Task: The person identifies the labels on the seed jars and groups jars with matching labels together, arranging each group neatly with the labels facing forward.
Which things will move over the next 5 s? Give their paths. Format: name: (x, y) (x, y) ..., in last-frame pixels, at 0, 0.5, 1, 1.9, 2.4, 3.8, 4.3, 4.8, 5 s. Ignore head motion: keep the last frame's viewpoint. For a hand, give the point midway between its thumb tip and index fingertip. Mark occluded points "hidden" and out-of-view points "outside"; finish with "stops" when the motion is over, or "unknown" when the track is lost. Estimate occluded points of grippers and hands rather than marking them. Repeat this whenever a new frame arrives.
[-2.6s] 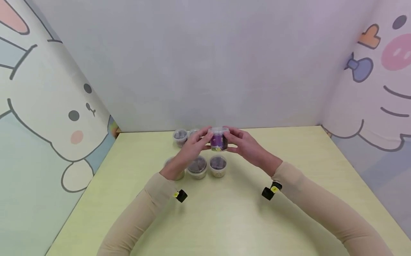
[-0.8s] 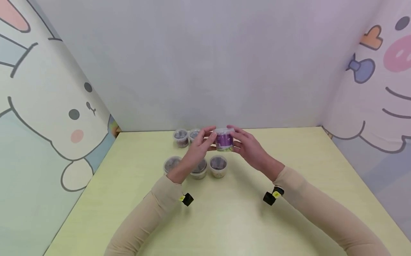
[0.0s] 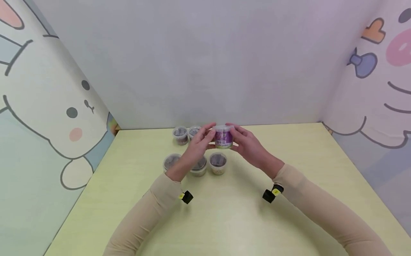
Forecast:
left hand: (216, 127) (216, 127) (216, 128) (216, 129) (217, 127) (211, 134) stops
right hand: (228, 126) (227, 127) (226, 129) (225, 133) (221, 129) (212, 134) stops

